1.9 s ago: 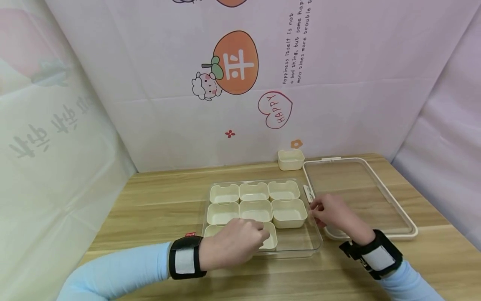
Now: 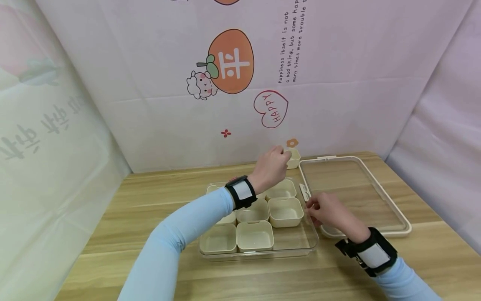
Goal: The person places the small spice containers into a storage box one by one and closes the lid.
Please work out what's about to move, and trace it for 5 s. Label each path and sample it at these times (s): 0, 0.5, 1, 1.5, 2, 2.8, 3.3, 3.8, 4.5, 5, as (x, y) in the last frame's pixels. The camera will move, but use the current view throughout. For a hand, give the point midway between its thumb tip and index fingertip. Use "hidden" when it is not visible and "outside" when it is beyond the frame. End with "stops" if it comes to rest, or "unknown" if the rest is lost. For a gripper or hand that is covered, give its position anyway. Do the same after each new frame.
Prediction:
left hand: (291, 162) (294, 151) (296, 149) (294, 154) (293, 158) (290, 159) (289, 162) (288, 161) (290, 158) (288, 154)

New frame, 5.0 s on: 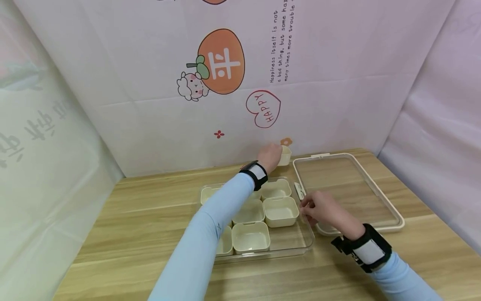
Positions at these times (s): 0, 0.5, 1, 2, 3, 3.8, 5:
small cream spice container: (284, 156) (279, 153) (277, 155) (270, 165) (278, 183) (282, 199) (290, 220)
left hand: (282, 153) (277, 152) (273, 157) (263, 174) (266, 195) (270, 210) (279, 236)

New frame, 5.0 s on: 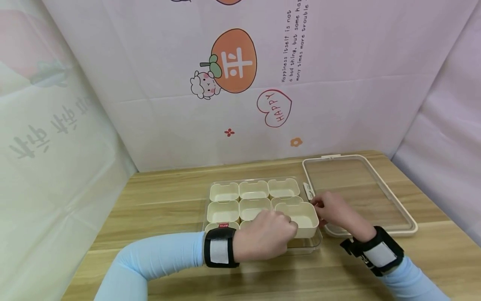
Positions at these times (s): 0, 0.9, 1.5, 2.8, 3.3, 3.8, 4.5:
small cream spice container: (298, 219) (299, 228) (298, 229) (296, 230) stops
left hand: (286, 235) (288, 246) (292, 248) (299, 252) (302, 253) (296, 248) (243, 204)
right hand: (316, 210) (314, 209) (314, 209) (314, 210) (314, 209) (314, 209) (339, 203)

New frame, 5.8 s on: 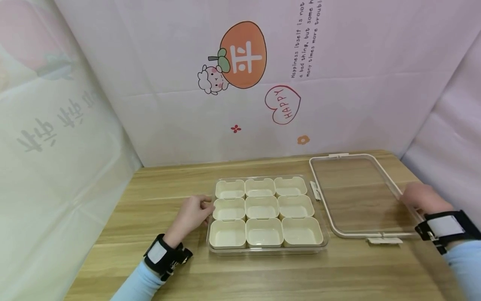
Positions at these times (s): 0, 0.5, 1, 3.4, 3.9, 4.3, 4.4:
clear lid with cream rim: hidden hidden (361, 195) hidden (360, 183) stops

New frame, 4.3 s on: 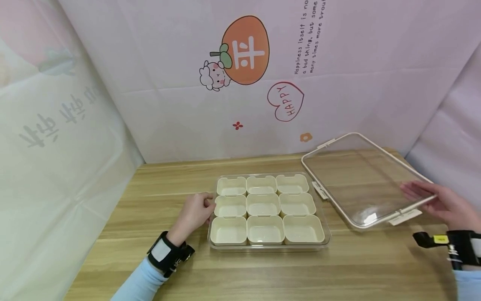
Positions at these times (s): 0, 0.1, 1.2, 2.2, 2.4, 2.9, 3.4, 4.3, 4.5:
clear lid with cream rim: (365, 179) (365, 180) (370, 179) (338, 178) (327, 178) (312, 181) (302, 184) (281, 195) (278, 197)
left hand: (220, 200) (220, 200) (220, 200) (220, 200) (220, 200) (219, 200) (220, 200) (204, 185) (208, 167)
right hand: (417, 183) (419, 182) (430, 176) (390, 165) (380, 165) (362, 164) (349, 164) (326, 165) (322, 165)

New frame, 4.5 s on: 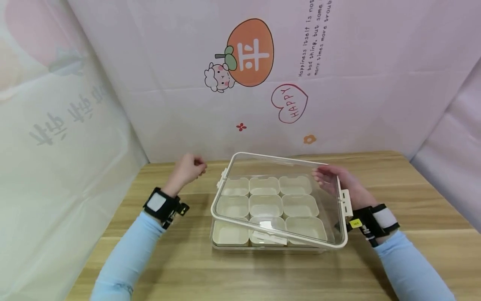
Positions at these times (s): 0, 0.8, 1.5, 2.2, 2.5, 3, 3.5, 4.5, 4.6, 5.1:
clear lid with cream rim: (280, 199) (276, 205) (275, 206) (273, 207) (273, 206) (275, 204) (274, 205) (272, 206) stops
left hand: (211, 167) (262, 155) (280, 167) (265, 158) (243, 159) (213, 164) (195, 181) (187, 187) stops
right hand: (325, 168) (314, 169) (314, 169) (311, 170) (310, 170) (311, 168) (310, 169) (305, 171) stops

